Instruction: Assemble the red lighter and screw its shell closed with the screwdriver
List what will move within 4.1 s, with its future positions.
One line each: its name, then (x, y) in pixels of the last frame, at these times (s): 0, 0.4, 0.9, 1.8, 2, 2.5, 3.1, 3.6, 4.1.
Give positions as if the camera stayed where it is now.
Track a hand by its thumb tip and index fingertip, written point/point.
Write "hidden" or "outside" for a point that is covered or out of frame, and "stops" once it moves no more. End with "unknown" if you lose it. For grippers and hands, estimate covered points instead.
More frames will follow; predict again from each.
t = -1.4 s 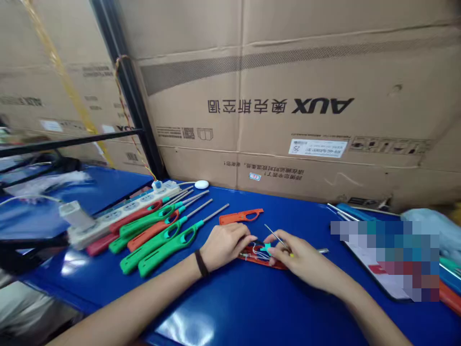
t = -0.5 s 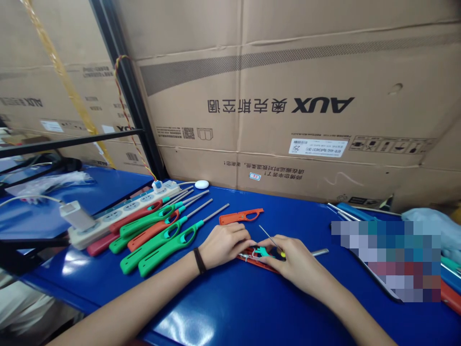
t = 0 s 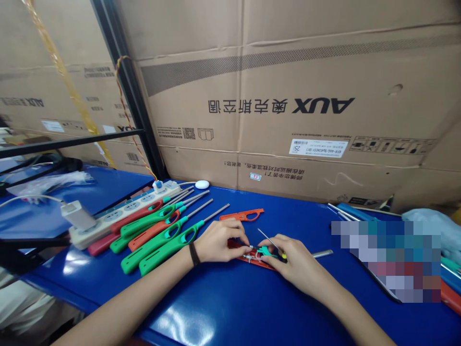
red lighter body with metal nozzle: (261, 258) (261, 258) (260, 257) (261, 259) (262, 259) (264, 257) (267, 259) (270, 259) (272, 257)
black and yellow screwdriver: (281, 254) (283, 254) (282, 255) (280, 259) (281, 262) (281, 262) (279, 262) (283, 262) (294, 258)
left hand: (248, 249)/(249, 248) (251, 247)/(250, 247) (252, 245)/(249, 246) (250, 261)/(254, 253) (250, 259)/(255, 253) (253, 259)/(256, 254) (253, 258)/(262, 253) stops
right hand: (263, 254)/(257, 251) (263, 255)/(257, 249) (263, 258)/(258, 253) (263, 259)/(261, 263) (264, 258)/(262, 263) (271, 257)/(264, 257) (278, 263)/(268, 264) (284, 264)/(268, 259) (288, 260)/(275, 263)

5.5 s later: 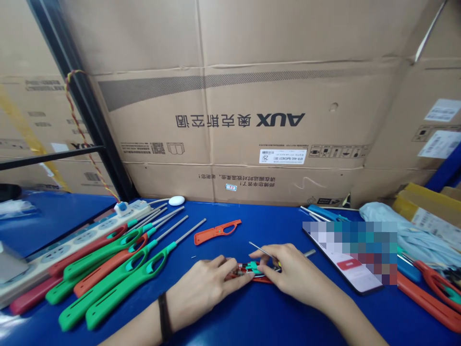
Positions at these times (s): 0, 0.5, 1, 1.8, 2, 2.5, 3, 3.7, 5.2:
black and yellow screwdriver: (275, 261) (275, 266) (276, 267) (277, 263) (280, 269) (279, 271) (279, 263) stops
right hand: (264, 265)/(249, 259) (262, 265)/(248, 264) (262, 272)/(248, 267) (264, 275)/(266, 281) (262, 277)/(263, 282) (264, 278)/(265, 286) (259, 277)/(262, 281) (255, 272)/(254, 269) (267, 271)/(266, 279)

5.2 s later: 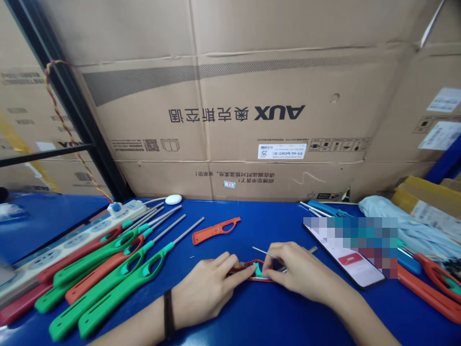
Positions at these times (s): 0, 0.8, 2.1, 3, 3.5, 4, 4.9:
red lighter body with metal nozzle: (257, 272) (259, 270) (256, 268) (255, 266) (253, 265) (252, 264) (249, 263)
black and yellow screwdriver: (279, 261) (297, 262) (289, 281) (290, 290) (284, 298) (278, 279) (270, 269)
left hand: (233, 283)/(257, 269) (246, 282)/(256, 271) (235, 274)/(254, 265) (233, 278)/(253, 272) (233, 276)/(251, 269) stops
right hand: (268, 269)/(267, 277) (278, 276)/(276, 272) (286, 280)/(270, 281) (287, 287)/(264, 265) (282, 291)/(256, 272) (270, 278)/(257, 274) (263, 268)/(259, 268)

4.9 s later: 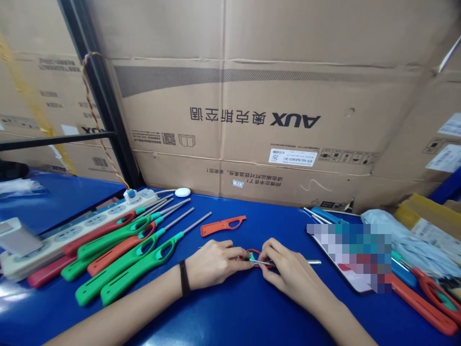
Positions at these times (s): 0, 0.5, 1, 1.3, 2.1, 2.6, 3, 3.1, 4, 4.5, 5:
black and yellow screwdriver: (273, 265) (277, 277) (274, 250) (274, 258) (282, 249) (284, 251) (284, 252) (289, 251) (298, 255) (297, 256) (292, 257)
left hand: (242, 267)/(255, 266) (243, 267)/(255, 266) (242, 267)/(253, 263) (244, 267)/(255, 265) (241, 274)/(250, 264) (244, 274)/(249, 268) (243, 267)/(244, 270) stops
right hand: (266, 264)/(262, 264) (273, 282)/(258, 271) (264, 252)/(261, 255) (265, 258)/(261, 262) (275, 248)/(268, 243) (273, 250)/(270, 254) (272, 256)/(268, 258) (275, 257)/(273, 261) (279, 270)/(277, 265) (278, 265)/(275, 268) (279, 266)/(278, 270)

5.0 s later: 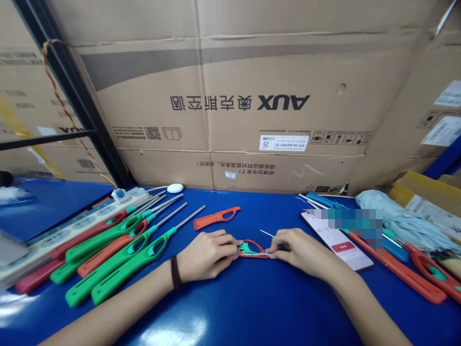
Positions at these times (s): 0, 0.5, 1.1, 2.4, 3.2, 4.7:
red lighter body with metal nozzle: (247, 251) (248, 250) (244, 250) (238, 253) (241, 258) (242, 253)
red lighter shell half: (216, 218) (216, 218) (217, 218) (226, 218) (239, 249) (240, 247)
left hand: (235, 256)/(239, 260) (234, 257)/(240, 257) (220, 227)/(224, 220) (226, 229)/(228, 207) (234, 262)/(239, 244) (222, 258)/(230, 246)
right hand: (272, 253)/(272, 257) (272, 252)/(271, 254) (271, 250)/(270, 254) (267, 242)/(262, 245) (264, 253)/(262, 251) (267, 250)/(268, 254)

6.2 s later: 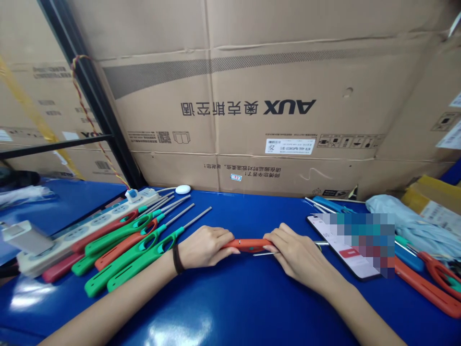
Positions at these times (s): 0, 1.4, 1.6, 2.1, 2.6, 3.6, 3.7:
red lighter body with metal nozzle: (251, 250) (222, 323) (231, 299) (241, 276) (251, 271) (255, 257) (254, 258)
red lighter shell half: (249, 244) (217, 316) (226, 293) (235, 272) (243, 267) (248, 252) (247, 253)
black and yellow screwdriver: (277, 254) (273, 301) (273, 298) (267, 276) (268, 262) (267, 253) (267, 254)
left hand: (238, 251)/(227, 250) outside/(212, 314) (218, 309)/(229, 282) (202, 296)/(216, 239) (202, 247)/(198, 237) (202, 240)/(196, 243) (200, 238)/(196, 242)
right hand: (268, 246)/(264, 242) (232, 332)/(234, 309) (246, 301)/(238, 291) (246, 283)/(239, 255) (259, 259)/(253, 261) (260, 248)/(256, 250) (261, 249)/(256, 252)

